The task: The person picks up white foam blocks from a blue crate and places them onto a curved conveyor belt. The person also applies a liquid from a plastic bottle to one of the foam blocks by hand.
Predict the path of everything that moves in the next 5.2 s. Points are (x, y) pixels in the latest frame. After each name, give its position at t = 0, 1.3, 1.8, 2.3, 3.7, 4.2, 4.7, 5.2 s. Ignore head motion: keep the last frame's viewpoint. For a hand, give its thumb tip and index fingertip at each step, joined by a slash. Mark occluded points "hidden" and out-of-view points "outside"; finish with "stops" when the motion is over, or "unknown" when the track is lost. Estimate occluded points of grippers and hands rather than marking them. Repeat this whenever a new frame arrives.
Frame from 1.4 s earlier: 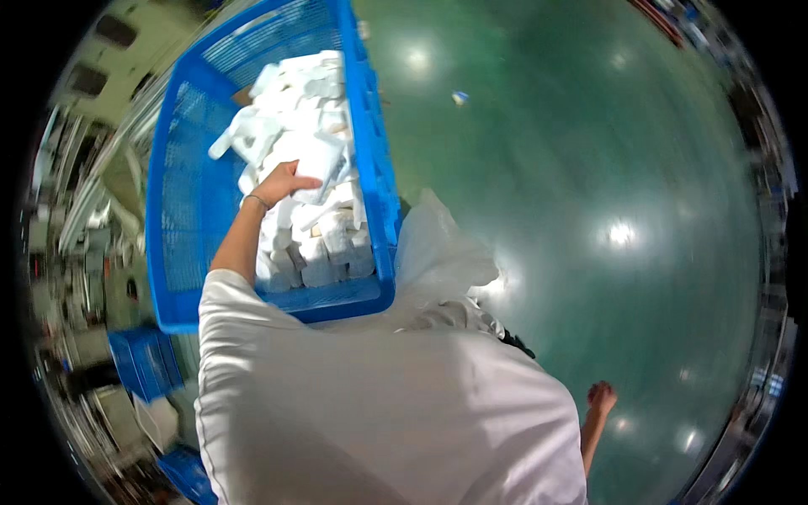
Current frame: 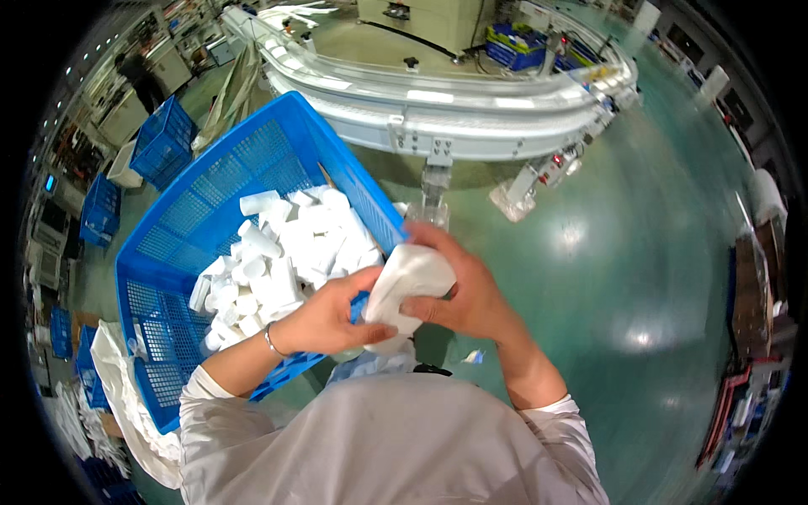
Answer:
white foam block: (407, 288) (440, 126) (343, 176) (412, 147) (460, 111) (526, 103) (558, 92) (546, 77)
white foam block: hidden (334, 263) (323, 172) (378, 154) (448, 102) (507, 94) (535, 86) (550, 93)
white foam block: hidden hidden hidden (256, 262) (216, 230) (314, 149) (300, 193) (283, 221)
white foam block: hidden hidden hidden hidden (228, 254) (292, 132) (327, 209) (312, 234)
left hand: (390, 335)/(405, 278) (330, 278)/(316, 276) (326, 195)/(326, 185) (239, 252)/(237, 271) (208, 242)/(215, 242) (320, 165)/(297, 163) (314, 206)/(287, 213) (294, 235)/(277, 238)
right hand: (407, 304)/(413, 238) (455, 102)/(448, 110) (367, 161)/(339, 153) (421, 126)/(407, 131) (484, 98)/(470, 103) (545, 94)/(531, 91) (577, 85)/(564, 86) (558, 68)/(552, 72)

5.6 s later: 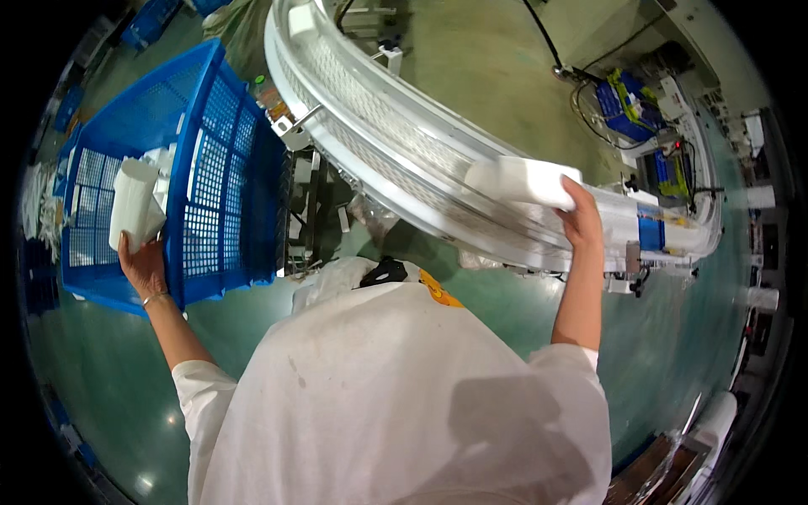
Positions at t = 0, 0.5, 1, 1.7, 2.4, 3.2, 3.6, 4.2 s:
white foam block: (131, 202) (132, 205) (117, 227) (100, 263) (129, 268) (505, 156) hidden hidden
white foam block: (153, 221) (152, 221) (146, 214) (141, 251) (144, 228) (301, 180) (423, 166) hidden
left hand: (122, 234)/(130, 213) (123, 235)/(128, 215) (110, 262)/(121, 242) (124, 252)/(131, 258) (116, 275)/(131, 252) (260, 183)/(280, 158) (398, 170)/(382, 150) (182, 233)/(169, 224)
right hand: (566, 179)/(556, 177) (520, 192)/(525, 184) (309, 227)/(323, 217) (301, 147)/(306, 149) (285, 220)/(285, 216) (526, 152)/(545, 143) (464, 171)/(471, 141) (513, 152)/(518, 154)

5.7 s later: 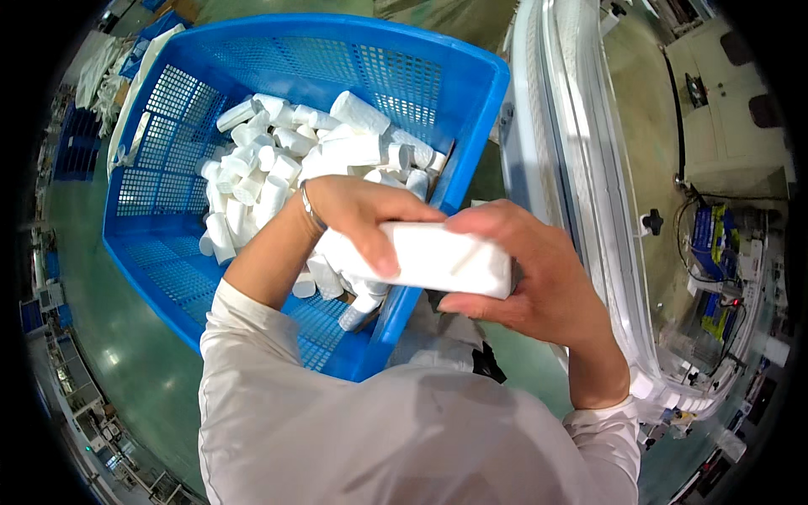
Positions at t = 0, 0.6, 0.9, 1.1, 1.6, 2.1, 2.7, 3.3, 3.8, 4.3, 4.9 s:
white foam block: (423, 256) (585, 308) (555, 307) (561, 315) (580, 331) (617, 341) (632, 351) (588, 396) (634, 367) (616, 360) (625, 367)
white foam block: (360, 114) (334, 120) (341, 135) (343, 136) (347, 136) (353, 137) (530, 260) (572, 272) (358, 140) (364, 150) (378, 169)
left hand: (388, 283)/(447, 244) (322, 110)/(321, 116) (319, 141)/(327, 127) (337, 127)/(342, 123) (354, 144)/(348, 135) (333, 133)/(332, 126) (486, 284)/(499, 211) (505, 323)/(511, 281) (309, 170)/(306, 141) (332, 167)/(333, 153) (362, 190)/(347, 166)
right hand: (466, 300)/(476, 205) (607, 330)/(614, 310) (570, 329)/(589, 304) (570, 337)/(587, 317) (586, 355)/(603, 339) (625, 362)/(637, 345) (642, 397)/(642, 339) (597, 423)/(620, 363) (631, 395)/(638, 362) (615, 392)/(623, 365) (626, 402)/(634, 368)

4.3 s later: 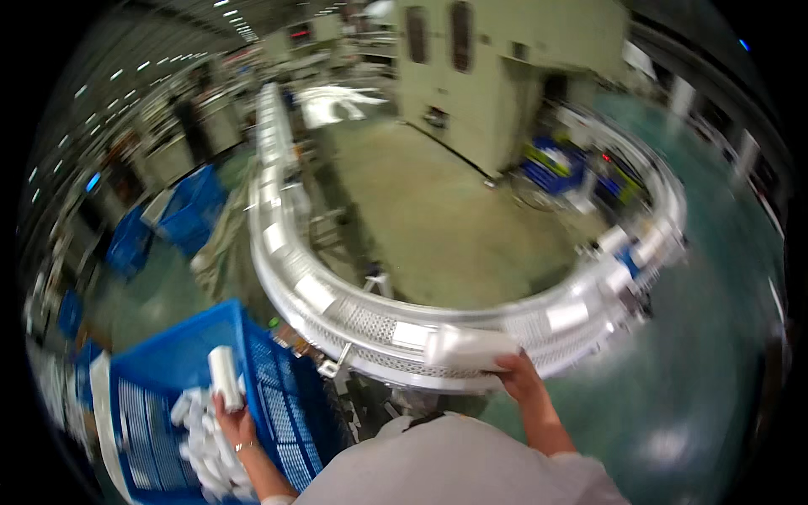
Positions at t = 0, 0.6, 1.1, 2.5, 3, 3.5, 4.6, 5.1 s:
white foam block: (471, 348) (474, 344) (478, 355) (569, 311) hidden hidden hidden hidden
white foam block: (226, 377) (235, 382) (234, 379) (281, 363) (442, 356) (518, 322) hidden hidden
white foam block: hidden hidden hidden hidden hidden (210, 409) (397, 285) hidden
white foam block: hidden hidden hidden hidden hidden hidden (281, 414) (230, 375)
left hand: (218, 393)/(218, 388) (233, 395)/(225, 390) (228, 395)/(222, 387) (276, 390)/(255, 373) (422, 384)/(412, 351) (222, 407)/(210, 396) (280, 412)/(267, 414) (220, 384)/(215, 373)
right hand: (500, 361)/(493, 341) (506, 355)/(494, 333) (507, 368)/(499, 341) (580, 302)/(577, 302) (475, 345)/(466, 315) (530, 307)/(539, 304) (396, 280)/(406, 264) (310, 337)/(315, 296)

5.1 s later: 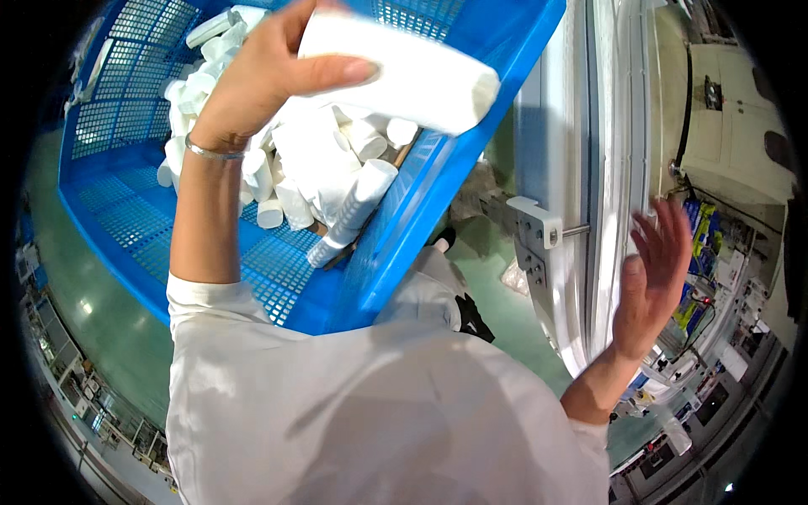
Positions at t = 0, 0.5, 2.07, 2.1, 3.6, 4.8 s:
white foam block: (398, 73) (590, 88) (619, 335) (612, 336) hidden hidden
left hand: (365, 81)/(352, 34) (404, 42)/outside (627, 309)/(633, 286) (632, 312)/(638, 288) (310, 167)/(277, 148) (321, 143)/(296, 125)
right hand: (634, 261)/(674, 211) (622, 136)/(606, 107) (630, 341)/(636, 334) (624, 338)/(634, 332) (615, 303)/(614, 293) (586, 309)/(587, 299)

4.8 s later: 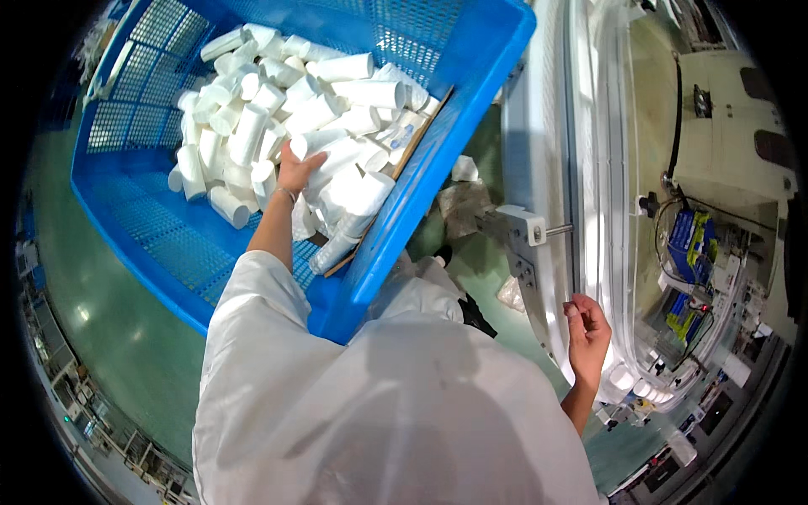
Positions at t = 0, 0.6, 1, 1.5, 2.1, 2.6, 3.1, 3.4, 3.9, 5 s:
pair of white foam blocks: (321, 146) (411, 101) (590, 320) (618, 299) (609, 304) (595, 322) (599, 348) (600, 336) (614, 327) (611, 380)
pair of white foam blocks: hidden hidden hidden hidden hidden (309, 194) (293, 186) (295, 177) (547, 258) (468, 133)
left hand: (325, 156)/(302, 139) (341, 101)/(374, 85) (573, 259)/(568, 237) (249, 102)/(229, 90) (263, 125)/(236, 123) (318, 167)/(325, 172) (304, 186)/(301, 168) (293, 159)/(303, 157) (452, 399)/(570, 82) (450, 126)/(475, 108)
right hand: (574, 308)/(575, 299) (545, 356)/(671, 289) (588, 375)/(641, 328) (649, 346)/(650, 301) (645, 346)/(646, 305) (626, 370)/(634, 328) (616, 393)/(625, 359) (620, 381)/(625, 347) (630, 375)/(639, 337) (614, 402)/(625, 385)

